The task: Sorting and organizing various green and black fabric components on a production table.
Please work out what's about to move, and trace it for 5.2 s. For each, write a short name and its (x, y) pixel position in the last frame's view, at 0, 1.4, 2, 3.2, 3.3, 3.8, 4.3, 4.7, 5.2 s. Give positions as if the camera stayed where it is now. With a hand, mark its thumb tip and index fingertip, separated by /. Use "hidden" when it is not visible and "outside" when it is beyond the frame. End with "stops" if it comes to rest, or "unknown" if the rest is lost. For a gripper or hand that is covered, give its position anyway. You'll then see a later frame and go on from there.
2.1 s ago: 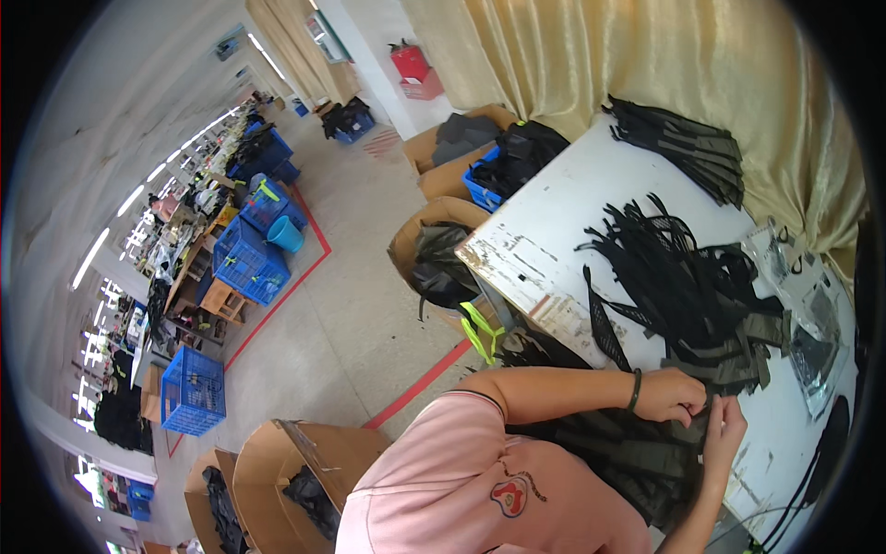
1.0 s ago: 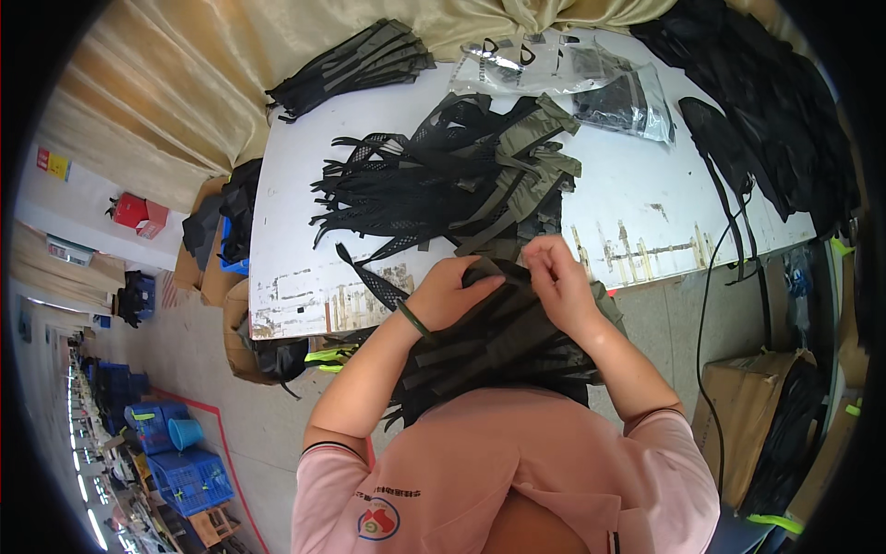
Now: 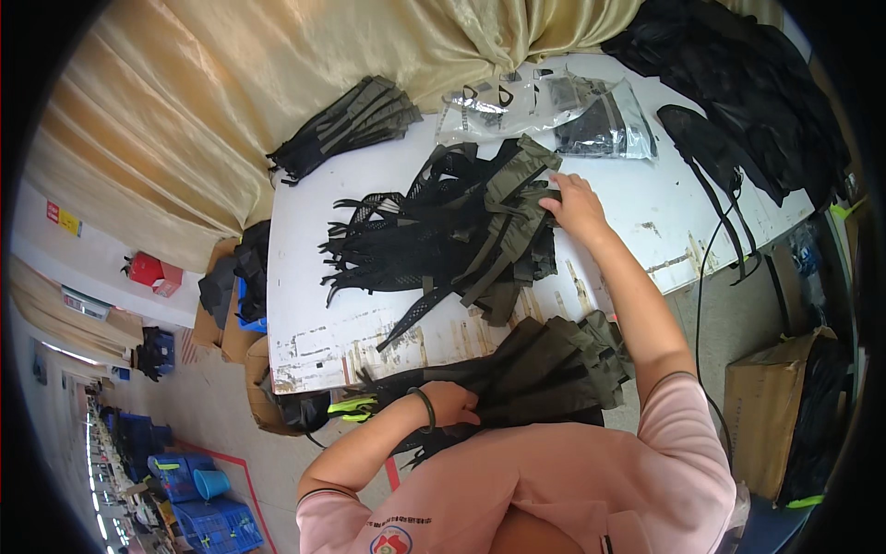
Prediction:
green and black mesh fabric piece: (478, 263) (505, 356) (471, 341) (505, 372) (494, 377) (493, 369) hidden hidden hidden
green and black mesh fabric piece: (485, 194) (485, 194) (485, 194) (485, 194) (485, 194) (468, 210) (468, 338) (469, 350) (476, 351)
left hand: (478, 418)/(466, 411) (537, 340)/(521, 331) (515, 305)/(514, 298) (468, 401)/(456, 396) (475, 418)/(463, 412) (469, 346)/(461, 322) (519, 303)/(511, 296) (515, 329)/(506, 323) (517, 334)/(514, 327)
right hand: (548, 204)/(556, 190) (546, 282)/(558, 290) (539, 324)/(524, 316) (618, 331)/(621, 326) (600, 296)/(600, 283) (537, 178)/(541, 162) (533, 314)/(538, 285) (537, 306)/(530, 297) (530, 308)/(533, 318)

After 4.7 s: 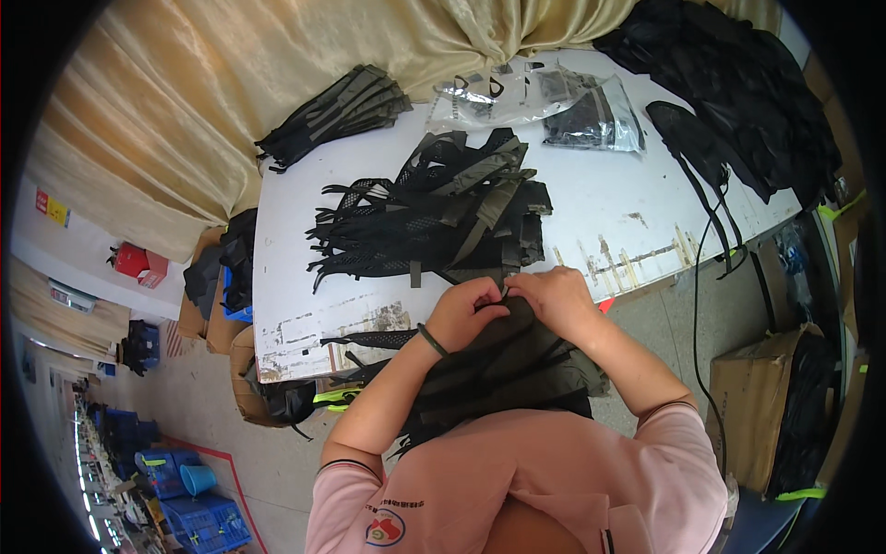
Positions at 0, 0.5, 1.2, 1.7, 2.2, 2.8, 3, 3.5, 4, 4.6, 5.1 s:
green and black mesh fabric piece: (457, 337) (464, 337) (464, 347) (467, 333) (485, 363) (479, 358) (479, 358) hidden hidden hidden hidden
green and black mesh fabric piece: (464, 233) (464, 233) (464, 233) (464, 233) (464, 233) (453, 235) (454, 232) (469, 313) (466, 336) (482, 349) (442, 339)
left hand: (504, 314)/(495, 308) (506, 318)/(503, 311) (500, 308)/(501, 298) (492, 329)/(495, 321) (476, 401)/(471, 393) (459, 251)/(450, 233) (463, 246)/(457, 232) (488, 327)/(486, 289) (512, 273)/(500, 274) (532, 314)/(518, 307) (491, 308)/(488, 299)
right hand: (526, 292)/(519, 282) (519, 293)/(522, 303) (530, 289)/(531, 281) (543, 290)/(546, 287) (548, 251)/(556, 255) (501, 246)/(507, 253) (505, 250)/(509, 255) (540, 241)/(538, 226) (526, 282)/(517, 255) (535, 269)/(544, 270) (516, 278)/(508, 290)

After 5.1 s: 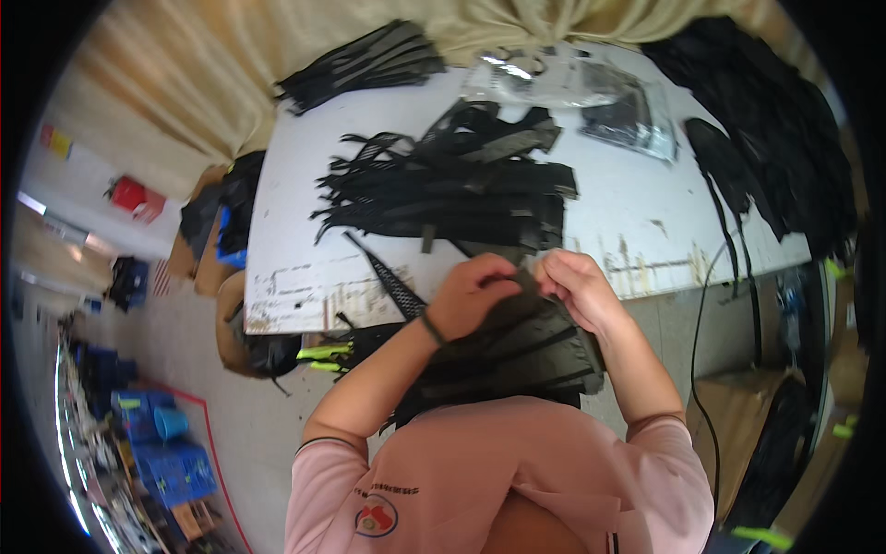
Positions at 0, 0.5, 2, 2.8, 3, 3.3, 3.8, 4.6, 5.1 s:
green and black mesh fabric piece: (464, 316) (495, 322) (501, 342) hidden hidden hidden hidden hidden hidden
green and black mesh fabric piece: hidden hidden hidden (524, 287) (521, 302) (507, 310) (508, 315) (508, 323) (496, 322)
left hand: (518, 293)/(516, 282) (518, 296)/(532, 279) (471, 378)/(456, 375) (518, 253)/(520, 234) (527, 265)/(526, 254) (531, 286)/(526, 272) (527, 310)/(520, 302) (504, 276)/(518, 269) (519, 290)/(517, 288)
right hand: (547, 266)/(537, 277) (545, 294)/(544, 288) (608, 282)/(612, 272) (552, 255)/(559, 234) (540, 286)/(553, 262) (552, 277)/(551, 253) (552, 266)/(561, 270) (544, 304)/(536, 302) (566, 263)/(567, 255)

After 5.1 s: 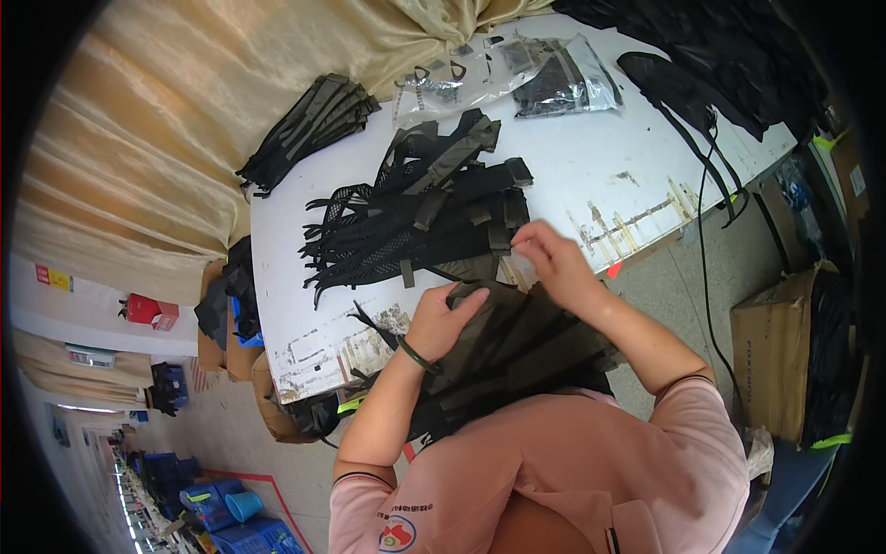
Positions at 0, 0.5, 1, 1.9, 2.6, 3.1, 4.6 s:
green and black mesh fabric piece: (457, 339) (485, 303) (489, 347) (474, 351) hidden hidden hidden
green and black mesh fabric piece: hidden hidden hidden (401, 245) (412, 256) (414, 261) (486, 354)
left hand: (484, 298)/(485, 294) (454, 365)/(457, 347) (473, 379)/(452, 369) (438, 266)/(433, 260) (465, 294)/(450, 292) (453, 295)/(455, 284) (475, 410)/(452, 392)
right hand: (520, 255)/(518, 247) (583, 250)/(586, 253) (549, 233)/(556, 227) (452, 267)/(443, 238) (467, 262)/(473, 256) (481, 271)/(473, 278) (551, 198)/(559, 184)

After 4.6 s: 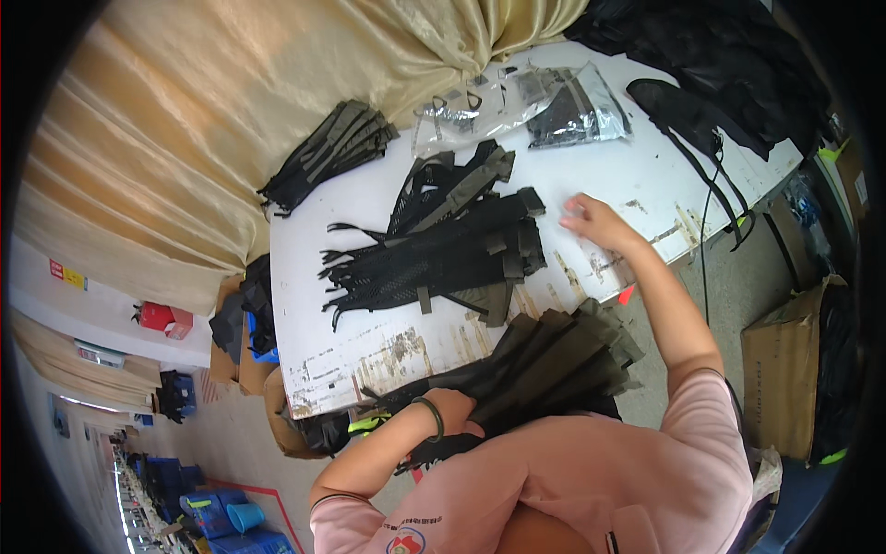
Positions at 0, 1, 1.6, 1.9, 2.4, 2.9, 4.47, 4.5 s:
left hand: (486, 431)/(464, 414) (479, 298)/(468, 299) (496, 335)/(486, 333) (492, 327)/(484, 320) (456, 307)/(460, 298) (475, 313)/(480, 320) (492, 304)/(466, 278) (497, 300)/(477, 277)
right hand: (565, 228)/(572, 214) (501, 293)/(484, 278) (496, 288)/(508, 288) (491, 301)/(503, 313) (499, 323)/(492, 319) (501, 313)/(498, 299) (490, 259)/(497, 259) (491, 268)/(497, 266)

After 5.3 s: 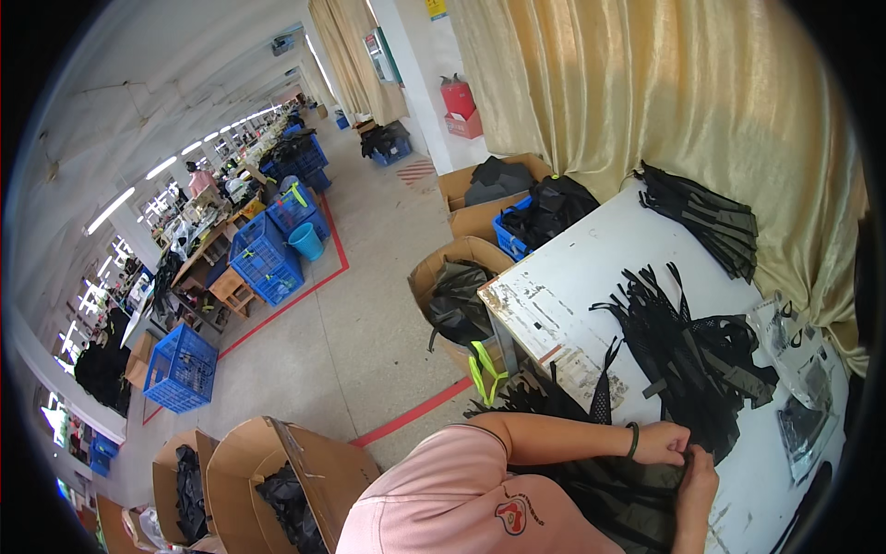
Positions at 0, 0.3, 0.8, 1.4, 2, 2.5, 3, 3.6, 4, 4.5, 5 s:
green and black mesh fabric piece: (634, 457) (637, 466) (638, 448) (634, 446) (652, 445) (635, 481) (612, 484) hidden hidden hidden hidden
green and black mesh fabric piece: hidden hidden hidden hidden hidden hidden (687, 405) (661, 432) (653, 436) (641, 438) (633, 425)
left hand: (680, 463)/(675, 452) (672, 482)/(674, 468) (682, 462)/(683, 453) (692, 451)/(700, 452) (683, 477)/(684, 455) (591, 445)/(593, 436) (598, 468)/(608, 453) (699, 430)/(694, 420) (687, 440)/(682, 424) (666, 476)/(670, 465) (680, 451)/(679, 442)
right hand: (695, 463)/(698, 447) (705, 460)/(704, 465) (700, 457)/(696, 461) (700, 454)/(703, 453) (720, 472)/(724, 477) (698, 551)/outside (733, 452)/(745, 436) (706, 436)/(724, 419) (700, 437)/(704, 423) (700, 443)/(702, 449) (698, 445)/(695, 446)

